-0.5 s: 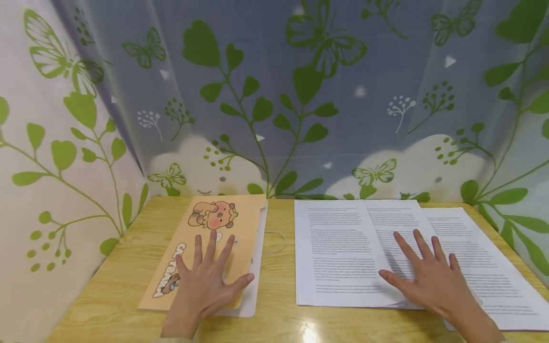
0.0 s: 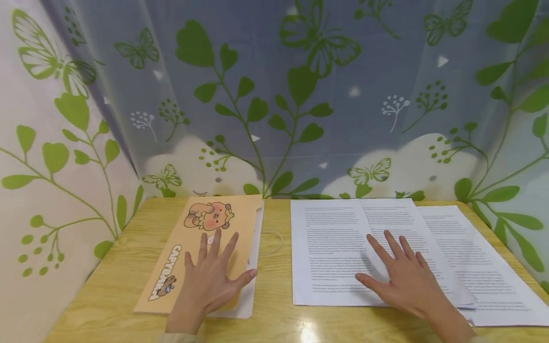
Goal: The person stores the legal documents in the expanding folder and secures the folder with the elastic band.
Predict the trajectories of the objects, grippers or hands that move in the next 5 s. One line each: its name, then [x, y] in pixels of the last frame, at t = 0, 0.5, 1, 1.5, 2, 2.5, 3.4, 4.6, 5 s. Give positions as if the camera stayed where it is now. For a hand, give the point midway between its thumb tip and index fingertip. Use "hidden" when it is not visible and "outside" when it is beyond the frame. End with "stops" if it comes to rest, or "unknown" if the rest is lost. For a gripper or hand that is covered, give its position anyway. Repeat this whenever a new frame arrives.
orange cartoon expanding folder: [208, 252] [208, 252] [207, 253] [207, 254] [220, 257] stops
left hand: [248, 246] [247, 253] [243, 255] [242, 250] [243, 251] [237, 253] [221, 244] stops
right hand: [357, 250] [328, 248] [309, 248] [299, 249] [285, 256] [271, 264] [271, 268] [342, 241] [356, 241]

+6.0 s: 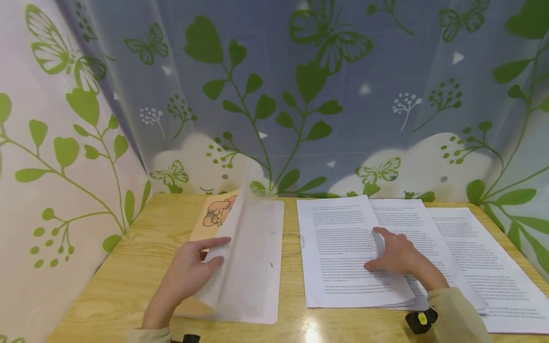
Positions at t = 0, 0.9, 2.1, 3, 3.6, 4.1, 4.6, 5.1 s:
stack of printed white documents: [347, 248] [346, 248] [354, 243] [342, 232] [319, 232] [306, 236] [298, 238] [295, 236]
right hand: [365, 243] [368, 236] [382, 236] [374, 232] [352, 232] [341, 234] [332, 234] [331, 232]

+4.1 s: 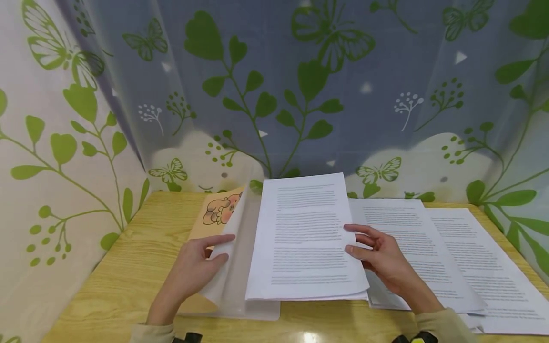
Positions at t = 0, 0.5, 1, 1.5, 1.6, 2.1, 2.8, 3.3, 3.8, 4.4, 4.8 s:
stack of printed white documents: [305, 235] [297, 238] [295, 236] [289, 238] [287, 238] [279, 237] [271, 239] [264, 239] [257, 240] [252, 240] [249, 240]
right hand: [341, 234] [332, 234] [331, 232] [324, 232] [323, 232] [314, 231] [305, 233] [298, 235] [289, 236] [281, 236] [276, 236]

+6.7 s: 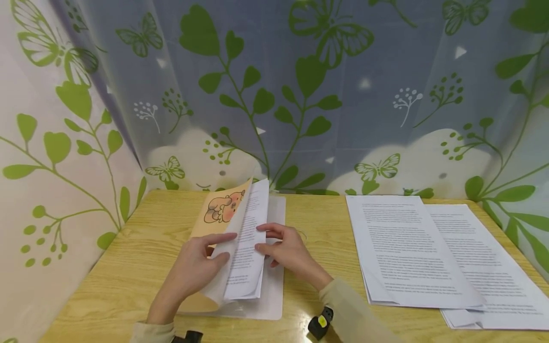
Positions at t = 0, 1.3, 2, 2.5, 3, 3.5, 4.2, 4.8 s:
right hand: [257, 234] [299, 224] [328, 220] [349, 224] [367, 228] [385, 232] [413, 240] [421, 241]

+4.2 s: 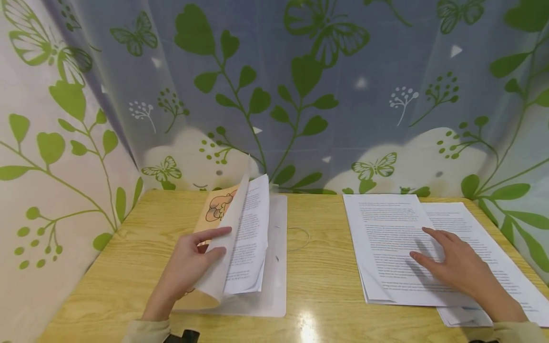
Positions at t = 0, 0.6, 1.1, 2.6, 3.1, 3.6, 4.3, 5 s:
right hand: [409, 239] [418, 240] [419, 241] [422, 241] [437, 238] [434, 244] [433, 240] [426, 238]

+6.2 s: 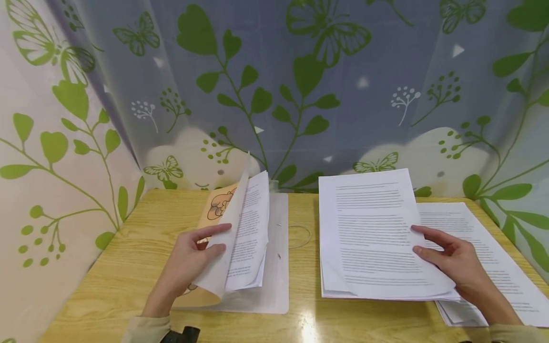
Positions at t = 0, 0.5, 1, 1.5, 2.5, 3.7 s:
stack of printed white documents: [377, 233] [364, 236] [350, 238] [338, 240] [322, 239] [308, 230]
right hand: [405, 233] [392, 234] [379, 234] [369, 232] [353, 227] [340, 221]

